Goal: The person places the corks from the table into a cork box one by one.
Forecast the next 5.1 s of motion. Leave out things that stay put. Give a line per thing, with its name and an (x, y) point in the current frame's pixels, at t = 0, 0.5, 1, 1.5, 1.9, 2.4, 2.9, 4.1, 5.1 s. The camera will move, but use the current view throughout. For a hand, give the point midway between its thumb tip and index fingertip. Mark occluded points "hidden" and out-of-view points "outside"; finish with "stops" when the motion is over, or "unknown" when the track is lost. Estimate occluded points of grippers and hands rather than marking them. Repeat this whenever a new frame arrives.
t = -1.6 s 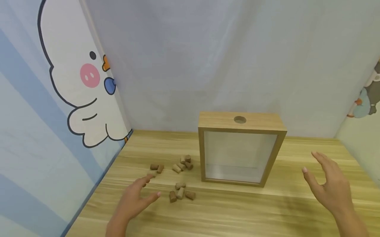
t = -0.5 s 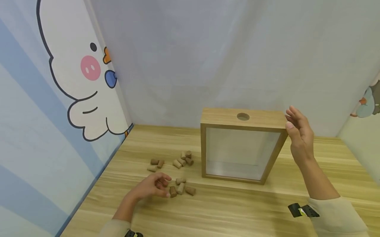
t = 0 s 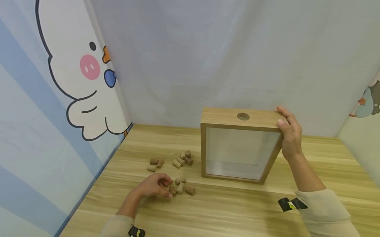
brown cork: (173, 190) (171, 188) (169, 182) (176, 165) (180, 154) (188, 143) (191, 129) (222, 108) (248, 111)
left hand: (171, 185) (170, 185) (167, 179) (175, 163) (179, 152) (188, 142) (190, 128) (218, 111) (242, 113)

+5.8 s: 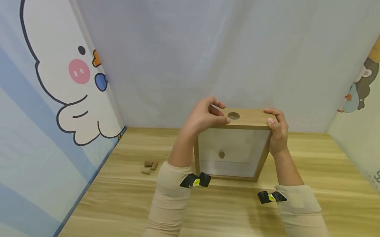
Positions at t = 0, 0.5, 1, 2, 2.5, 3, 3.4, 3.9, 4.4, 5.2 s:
light tan cork: (175, 181) (175, 181) (175, 181) (175, 181) (175, 181) (175, 181) (175, 180) (172, 177) (176, 169) (180, 153)
left hand: (223, 116) (215, 134) (206, 155) (184, 173) (176, 172) (174, 174) (174, 178) (172, 176) (177, 167) (180, 150)

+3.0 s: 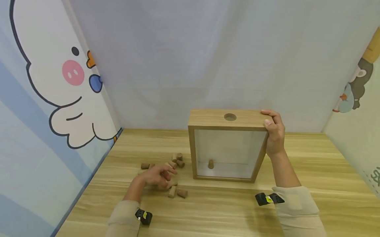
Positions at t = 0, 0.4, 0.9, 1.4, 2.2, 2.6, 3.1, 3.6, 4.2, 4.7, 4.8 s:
light tan cork: (173, 183) (172, 182) (168, 180) (173, 171) (177, 155) (177, 144) (179, 131) (181, 117) (198, 107) (218, 106) (221, 106)
left hand: (171, 176) (171, 180) (169, 178) (174, 169) (176, 152) (177, 143) (180, 131) (183, 118) (198, 109) (217, 108) (220, 108)

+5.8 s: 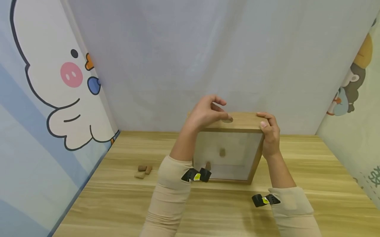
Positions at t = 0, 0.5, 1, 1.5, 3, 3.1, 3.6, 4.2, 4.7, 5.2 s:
light tan cork: (169, 194) (169, 194) (169, 194) (169, 194) (169, 194) (169, 194) (168, 192) (167, 182) (173, 174) (176, 161)
left hand: (224, 112) (213, 125) (202, 148) (190, 166) (168, 188) (168, 189) (169, 188) (168, 178) (174, 171) (176, 160)

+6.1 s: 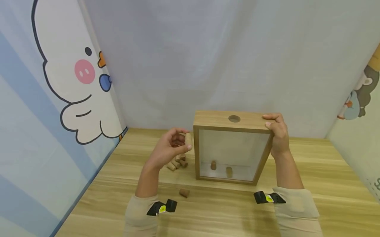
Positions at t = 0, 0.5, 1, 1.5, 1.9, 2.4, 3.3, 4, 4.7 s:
light tan cork: (188, 140) (188, 125) (201, 109) (222, 106) (230, 106) (232, 111) hidden (203, 169) (203, 169)
left hand: (187, 138) (188, 125) (200, 111) (219, 108) (228, 106) (230, 112) (225, 119) (215, 145) (202, 161)

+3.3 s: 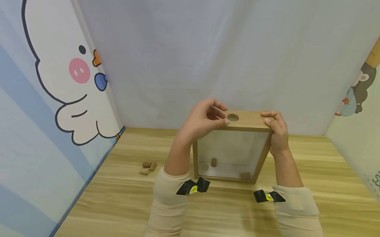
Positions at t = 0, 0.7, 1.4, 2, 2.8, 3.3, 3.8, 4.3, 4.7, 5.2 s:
brown cork: (184, 192) (184, 192) (184, 192) (184, 192) (184, 192) (184, 191) (183, 190) (183, 186) (187, 176) (186, 154)
left hand: (223, 117) (214, 144) (200, 160) (188, 171) (182, 180) (182, 187) (182, 186) (182, 182) (186, 174) (185, 152)

